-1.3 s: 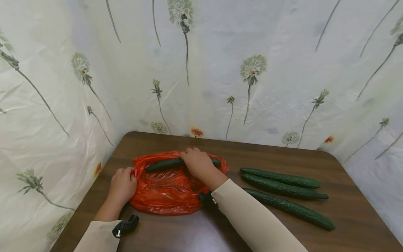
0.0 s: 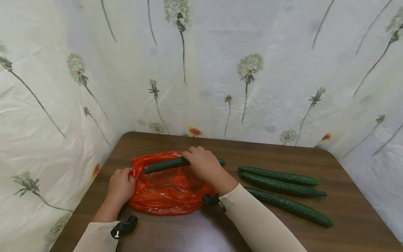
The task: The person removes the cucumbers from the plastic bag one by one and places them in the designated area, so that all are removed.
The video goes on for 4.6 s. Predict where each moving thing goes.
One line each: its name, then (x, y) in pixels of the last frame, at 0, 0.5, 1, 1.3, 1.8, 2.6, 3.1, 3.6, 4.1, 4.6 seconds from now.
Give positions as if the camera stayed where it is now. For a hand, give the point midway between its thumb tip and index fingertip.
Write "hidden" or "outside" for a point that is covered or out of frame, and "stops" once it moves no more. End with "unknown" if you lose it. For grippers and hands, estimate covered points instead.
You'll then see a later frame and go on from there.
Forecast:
long green cucumber: (183, 162) (192, 163) (204, 165) (210, 165) (218, 170) (230, 177) (245, 181) (258, 186) (266, 193) (276, 198)
right hand: (191, 161) (201, 163) (214, 164) (220, 163) (227, 169) (240, 176) (252, 180) (264, 185) (272, 192) (281, 197)

